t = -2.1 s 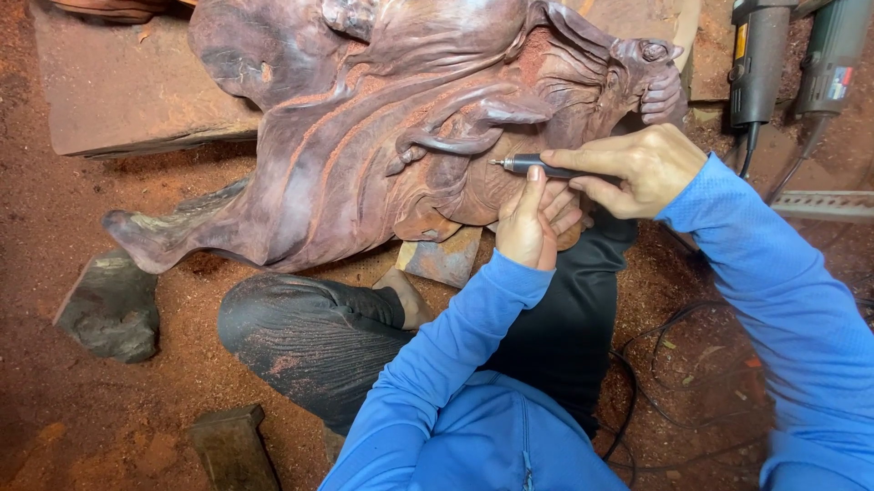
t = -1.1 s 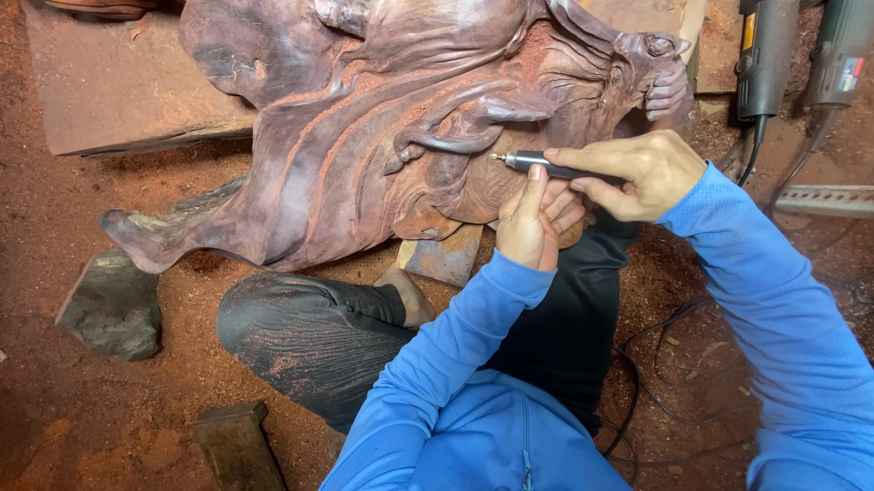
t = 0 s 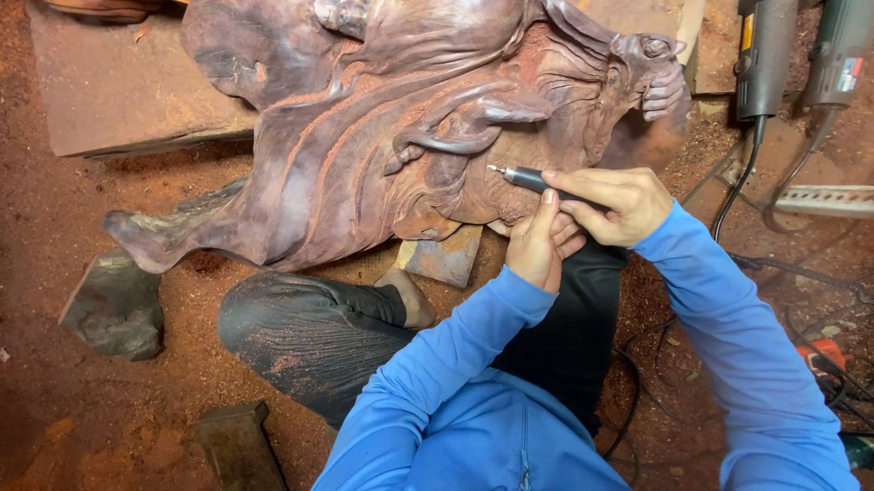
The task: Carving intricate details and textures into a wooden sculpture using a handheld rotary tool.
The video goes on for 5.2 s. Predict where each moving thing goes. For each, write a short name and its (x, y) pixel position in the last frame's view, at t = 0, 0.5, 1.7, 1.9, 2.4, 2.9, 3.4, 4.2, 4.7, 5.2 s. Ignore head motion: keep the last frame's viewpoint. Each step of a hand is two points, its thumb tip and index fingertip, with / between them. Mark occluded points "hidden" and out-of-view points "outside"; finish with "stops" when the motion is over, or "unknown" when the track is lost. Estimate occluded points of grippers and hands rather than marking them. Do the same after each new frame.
black handheld rotary carving tool: (549, 187) (570, 167) (526, 209) (533, 225) (511, 292) (481, 246) (478, 228) (478, 245) (483, 253) (491, 259)
left hand: (552, 188)/(568, 194) (567, 177)/(577, 184) (508, 180)/(520, 168) (527, 196)/(538, 185) (514, 263)/(523, 264) (482, 219)/(490, 217) (476, 200)/(486, 202) (477, 214)/(485, 213) (483, 222)/(489, 223) (492, 228)/(497, 225)
right hand: (564, 200)/(550, 181) (571, 186)/(562, 159) (522, 228)/(511, 189) (531, 250)/(531, 209) (505, 313)/(522, 262) (470, 265)/(492, 218) (468, 251)/(487, 204) (468, 261)/(485, 218) (475, 266)/(492, 228) (481, 270)/(497, 233)

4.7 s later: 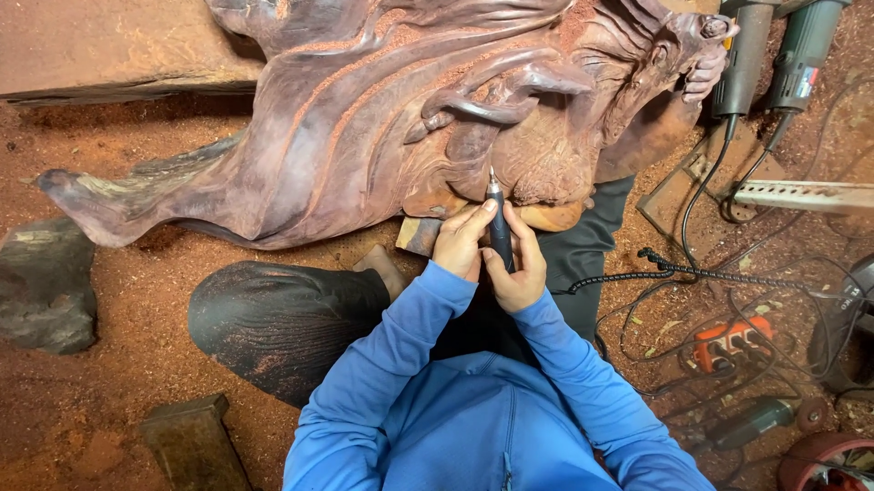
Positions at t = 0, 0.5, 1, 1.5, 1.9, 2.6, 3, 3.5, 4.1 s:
black handheld rotary carving tool: (500, 233) (503, 240) (510, 255) (496, 239) (496, 239) (498, 241) (500, 243) (502, 248) (513, 253)
left hand: (503, 201)/(506, 202) (506, 208)/(508, 206) (507, 225)/(510, 220) (495, 208)/(496, 195) (493, 207)/(492, 194) (502, 211)/(502, 206) (500, 213)/(501, 210) (503, 217)/(501, 211) (510, 229)/(510, 222)
right hand: (489, 247)/(511, 208) (493, 251)/(512, 213) (499, 265)/(520, 231) (484, 250)/(506, 213) (485, 248)/(506, 211) (488, 251)/(509, 215) (489, 253)/(511, 217) (490, 257)/(511, 221) (506, 266)/(529, 229)

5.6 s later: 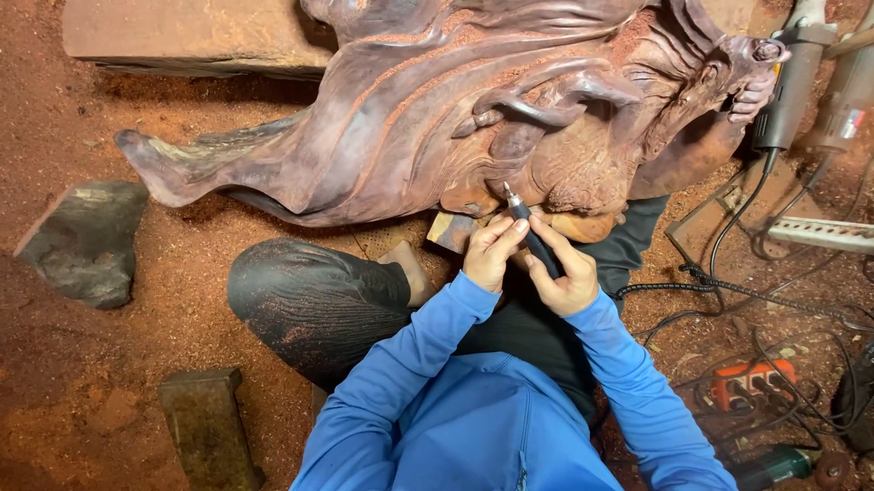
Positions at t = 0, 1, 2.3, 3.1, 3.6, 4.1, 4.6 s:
black handheld rotary carving tool: (537, 241) (558, 234) (557, 233) (533, 218) (544, 215) (559, 210) (558, 239)
left hand: (530, 221)/(535, 219) (544, 214)/(547, 210) (543, 216)/(547, 210) (501, 182)/(522, 175) (515, 179)/(528, 170) (531, 174)/(540, 170) (539, 202)/(545, 192)
right hand: (530, 252)/(531, 219) (547, 240)/(555, 209) (553, 246)/(555, 216) (533, 245)/(517, 193) (554, 247)/(536, 195) (583, 241)/(563, 187) (549, 262)/(545, 216)

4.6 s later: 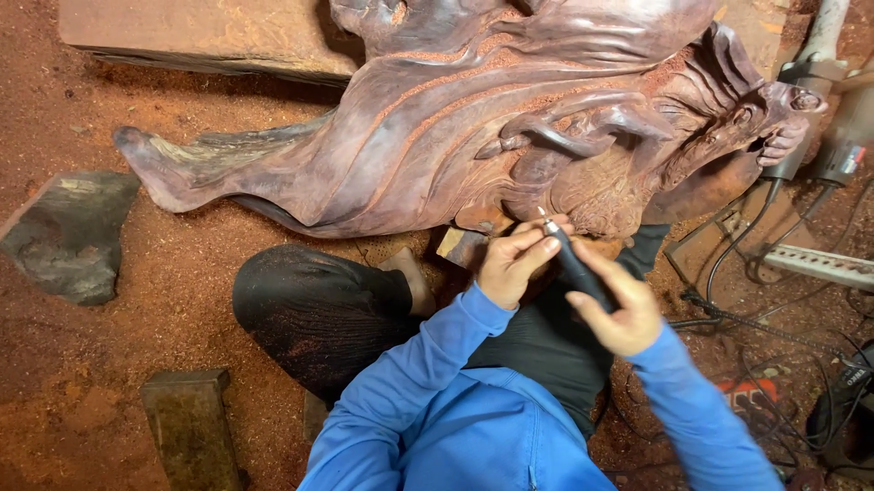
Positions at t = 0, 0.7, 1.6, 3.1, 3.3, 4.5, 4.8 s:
black handheld rotary carving tool: (578, 273) (540, 258) (566, 285) (691, 185) (707, 221) (737, 174) (745, 169)
left hand: (562, 234)/(567, 224) (542, 225)/(550, 233) (589, 257)/(605, 258) (698, 164)/(706, 174) (697, 186)/(706, 178) (670, 150)/(699, 151) (683, 143)/(714, 141)
right hand: (567, 294)/(566, 248) (525, 271)/(543, 235) (548, 303)/(582, 265) (678, 212)/(708, 164) (704, 239)/(737, 186) (782, 161)/(776, 136) (783, 161)/(786, 138)

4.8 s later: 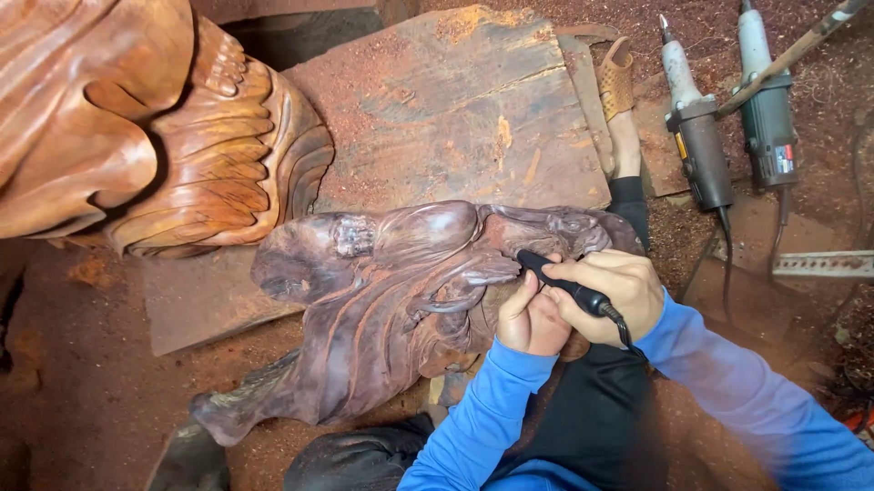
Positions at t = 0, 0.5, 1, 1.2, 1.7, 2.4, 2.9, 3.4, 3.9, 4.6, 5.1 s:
black handheld rotary carving tool: (567, 282) (568, 281) (569, 280) (570, 279) (572, 282) (575, 286) (585, 302) (574, 296) (581, 298) (566, 365) (595, 409)
left hand: (534, 268)/(561, 253) (532, 264)/(557, 251) (534, 264)/(559, 250) (535, 263)/(560, 249) (536, 264)/(562, 250) (540, 270)/(564, 257) (552, 283)/(568, 270) (537, 276)/(562, 262) (549, 279)/(567, 267) (559, 346)/(580, 343) (588, 375)/(613, 379)
right hand: (556, 288)/(548, 273) (557, 285)/(549, 272) (558, 283)/(548, 270) (558, 283)/(551, 269) (561, 282)/(552, 269) (567, 288)/(558, 273) (584, 313)/(577, 288) (569, 303)/(565, 284) (581, 304)/(575, 286) (725, 464)/(723, 437) unknown

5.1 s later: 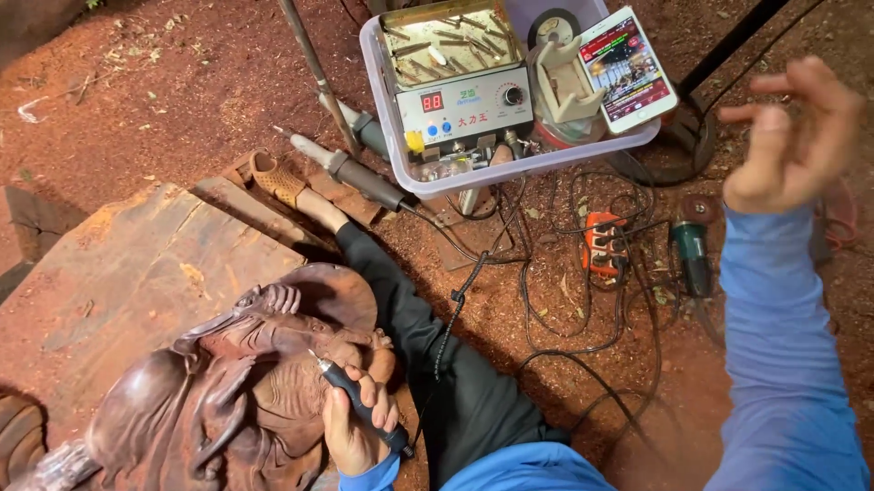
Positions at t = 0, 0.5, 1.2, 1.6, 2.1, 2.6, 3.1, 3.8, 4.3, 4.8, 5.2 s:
black handheld rotary carving tool: (363, 405) (372, 389) (312, 359) (310, 354) stops
left hand: (338, 388)/(356, 374) (349, 380)/(364, 366) (293, 351)/(303, 344) (291, 350)/(306, 334) (294, 352)/(307, 334) (293, 356)/(309, 337) (299, 349)/(314, 332) (292, 353)/(309, 334) stops
right hand: (751, 122)/(767, 82) (427, 401)/(409, 372) (323, 372)/(293, 354) (321, 367)/(291, 349) (322, 367)/(293, 350) (324, 368)/(294, 352) (323, 364)/(296, 345) (320, 365)/(291, 348) stops

